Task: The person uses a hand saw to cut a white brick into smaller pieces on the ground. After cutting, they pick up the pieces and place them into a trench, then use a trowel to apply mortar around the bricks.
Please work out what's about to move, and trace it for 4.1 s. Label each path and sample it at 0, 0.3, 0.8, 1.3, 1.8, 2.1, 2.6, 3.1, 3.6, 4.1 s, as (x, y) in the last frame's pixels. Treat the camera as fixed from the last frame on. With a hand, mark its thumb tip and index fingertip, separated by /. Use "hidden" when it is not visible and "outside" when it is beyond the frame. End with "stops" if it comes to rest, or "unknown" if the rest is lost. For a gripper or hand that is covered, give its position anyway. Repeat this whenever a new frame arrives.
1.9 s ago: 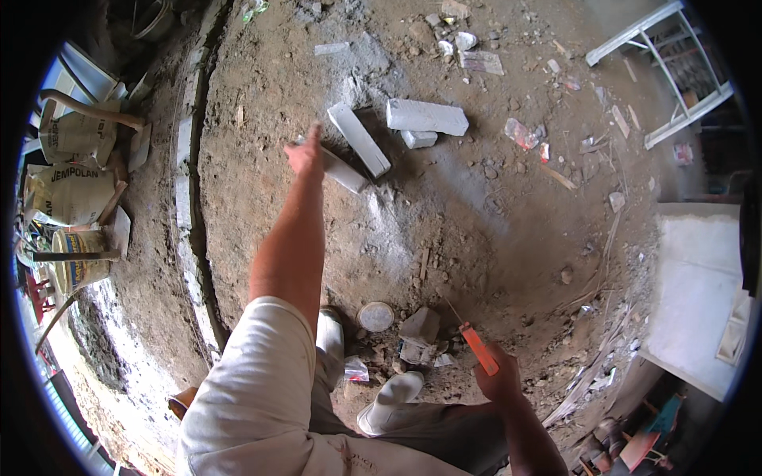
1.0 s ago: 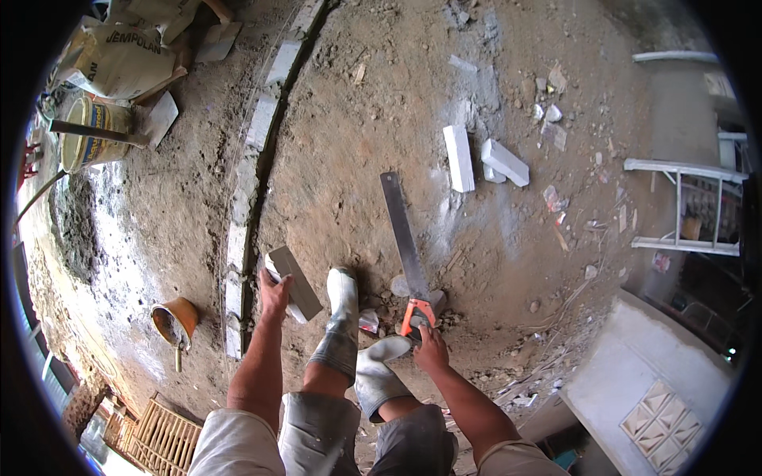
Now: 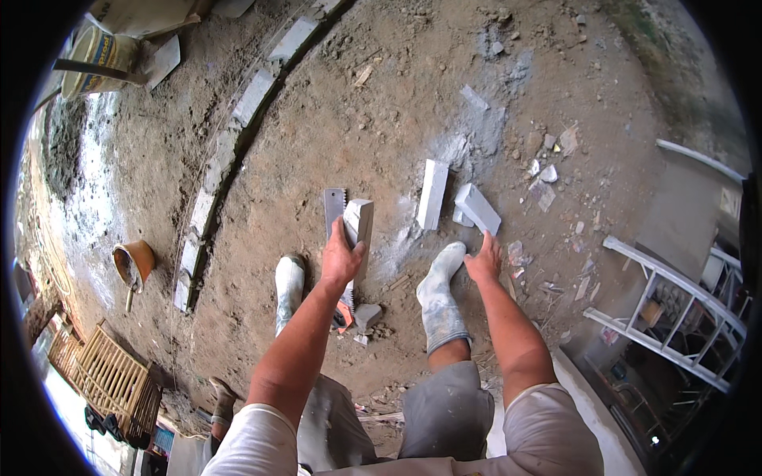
white brick with scored lines: (357, 228) (412, 184) (412, 183) (387, 260) (280, 341) (187, 392) (137, 427) (99, 433) (61, 368) hidden
long white brick: (432, 194) (432, 194) (428, 184) (409, 262) (279, 328) (177, 384) (155, 442) (102, 433) (55, 364) hidden
white brick with chipped corner: (477, 209) (474, 208) (474, 212) (430, 256) (293, 339) (180, 389) (125, 407) (84, 409) (51, 353) hidden
left hand: (361, 244)/(338, 217) (419, 200)/(395, 179) (433, 210)/(397, 180) (411, 283)/(370, 249) (287, 360)/(273, 308) (182, 411)/(174, 355) (135, 439)/(129, 407) (97, 441)/(92, 418) unknown
right hand: (468, 255)/(489, 230) (484, 221)/(501, 189) (472, 225)/(487, 201) (418, 271)/(443, 242) (287, 353)/(302, 319) (175, 408)/(168, 374) (229, 377)/(233, 333) (78, 333)/(81, 300) (39, 257)/(46, 237) unknown

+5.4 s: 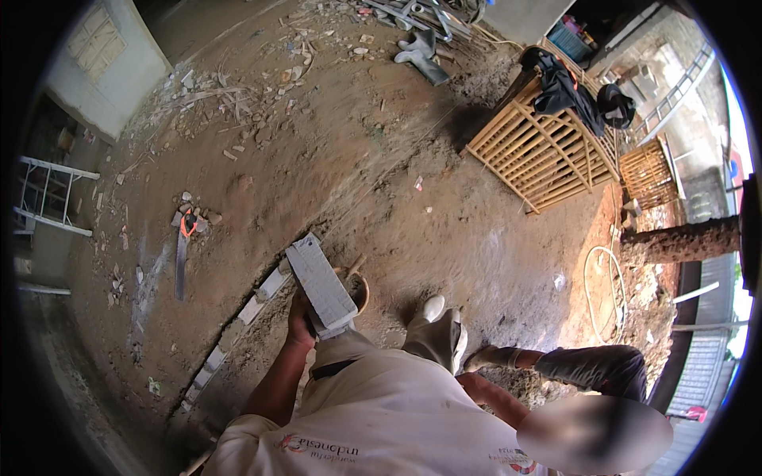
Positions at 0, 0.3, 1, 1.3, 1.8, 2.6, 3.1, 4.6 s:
white brick with scored lines: (331, 332) (355, 326) (398, 282) (423, 255) hidden hidden hidden hidden
long white brick: hidden hidden (403, 280) (431, 248) (432, 241) (449, 225) (430, 236) (425, 239)
white brick with chipped corner: (321, 283) (322, 297) (424, 280) (457, 244) (462, 226) (416, 236) stops
trowel with wooden handle: (355, 269) (355, 269) (355, 269) (336, 279) (341, 283) (407, 181) (405, 174) (361, 219)
left hand: (302, 296)/(314, 281) (322, 303)/(323, 289) (405, 280)/(390, 276) (424, 245)/(408, 249) (429, 231)/(414, 231) (450, 232)/(436, 226) (430, 238)/(419, 243) (429, 242)/(413, 246)
right hand: (450, 392)/(443, 390) (483, 332)/(478, 333) (404, 218)/(403, 213) (357, 274)/(348, 269) (351, 269)/(346, 272) (430, 180)/(426, 176) (413, 185)/(409, 178) (384, 221)/(377, 216)

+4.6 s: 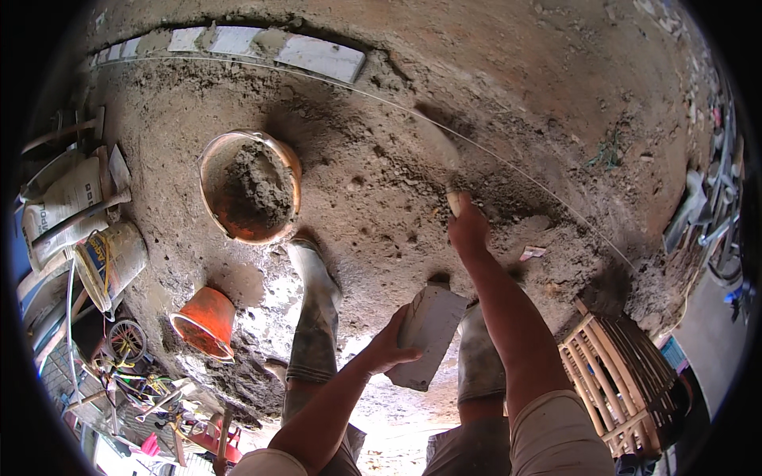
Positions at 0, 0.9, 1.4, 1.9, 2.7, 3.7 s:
white brick with scored lines: hidden hidden hidden (399, 362) (413, 333) (401, 337)
long white brick: (427, 337) (380, 317) (373, 320) (418, 332) (426, 338) (414, 343)
trowel with wooden handle: (446, 164) (243, 214) (251, 221) (372, 178) (452, 209) (398, 137)
right hand: (453, 219)/(460, 202) (316, 247)/(317, 217) (310, 254)/(316, 232) (454, 251)/(452, 212) (476, 262)/(488, 248) (400, 185)/(416, 184)

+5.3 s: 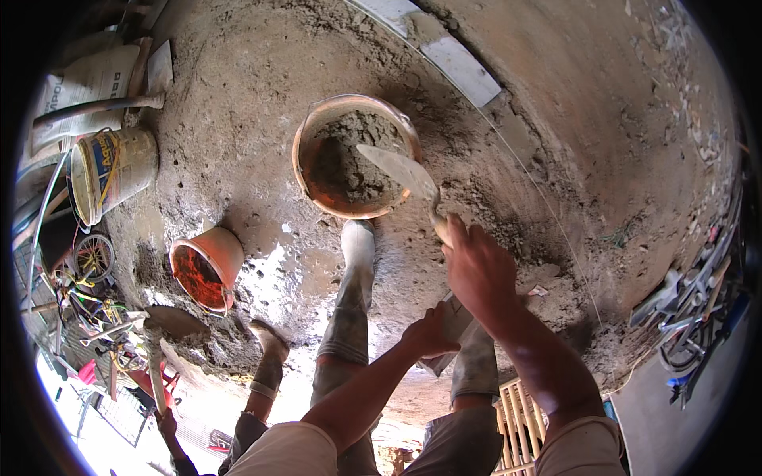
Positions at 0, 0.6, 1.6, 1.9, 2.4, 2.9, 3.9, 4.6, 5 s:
white brick with scored lines: hidden hidden (439, 331) (442, 325) (441, 326) (434, 326) (433, 320) (435, 284) (442, 285)
long white brick: (449, 331) (463, 318) (448, 340) (450, 337) (448, 337) (440, 338) (441, 331) (449, 290) (467, 292)
trowel with wooden handle: (414, 184) (387, 179) (422, 239) (522, 263) (557, 203) (509, 247) (498, 207) (375, 181) (375, 181)
left hand: (456, 351)/(442, 309) (462, 349)/(447, 301) (447, 355)/(438, 315) (444, 348)/(436, 317) (444, 349)/(435, 311) (439, 351)/(429, 310) (439, 345)/(425, 299) (442, 305)/(430, 279) (451, 302)/(428, 266)
right hand: (452, 246)/(460, 221) (391, 208)/(401, 201) (455, 293)/(457, 262) (540, 321)/(540, 298) (566, 259)/(575, 240) (498, 286)/(497, 286) (486, 249)/(497, 248) (455, 299)/(490, 278) (449, 320)/(472, 287)

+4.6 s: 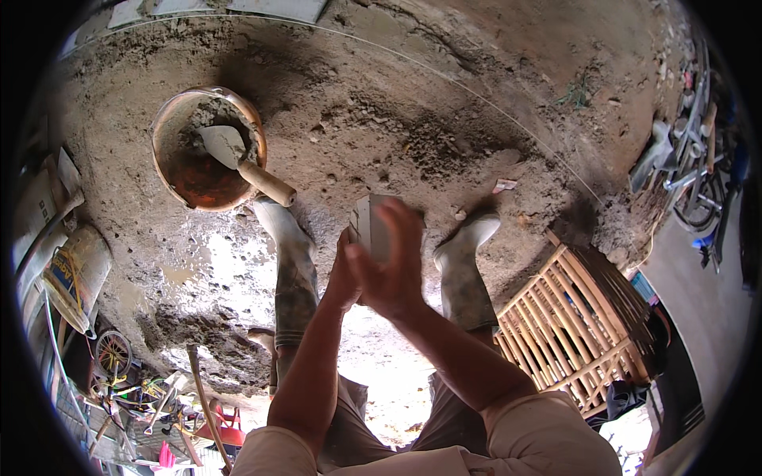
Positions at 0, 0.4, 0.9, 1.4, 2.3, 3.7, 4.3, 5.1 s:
white brick with scored lines: (360, 228) (358, 228) (356, 233) (364, 253) (369, 261) (380, 260) (379, 267) (358, 182)
long white brick: (380, 228) (389, 226) (403, 204) (400, 15) (369, 27) (365, 23) (373, 26) (375, 29)
left hand: (373, 250)/(357, 224) (371, 246)/(336, 214) (355, 239)/(330, 216) (355, 261)/(336, 226) (364, 271)/(339, 233) (378, 269)/(353, 236) (381, 273)/(356, 242) (375, 162)/(369, 132)
right hand: (349, 248)/(383, 204) (374, 268)/(398, 215) (426, 224)/(410, 196) (421, 43)/outside (376, 44)/(370, 11) (383, 39)/(362, 6) (409, 16)/outside (404, 224)/(414, 206)

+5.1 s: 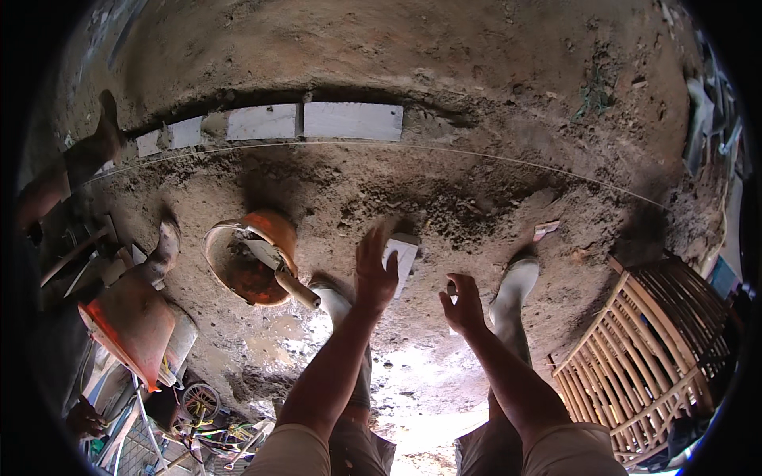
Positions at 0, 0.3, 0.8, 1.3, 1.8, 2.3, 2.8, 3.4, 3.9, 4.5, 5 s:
trowel with wooden handle: (276, 264) (276, 264) (276, 264) (276, 264) (276, 264) (276, 264) (279, 268) (284, 216) (317, 269) stops
left hand: (393, 250)/(379, 225) (347, 131)/(353, 98) (354, 137)/(359, 99) (353, 125)/(362, 99) (347, 128)/(342, 107) (385, 242)/(366, 211) (233, 288)/(230, 289) (262, 284)/(249, 282) (263, 281)/(251, 277) stops
right hand: (442, 296)/(450, 276) (464, 310)/(471, 291) (462, 311)/(469, 292) (457, 303)/(464, 286) (471, 307)/(478, 287) (441, 319)/(446, 300) (312, 300)/(316, 271) (334, 244)/(322, 224) (356, 284)/(348, 267) (343, 288)/(356, 262) (342, 284)/(354, 260)

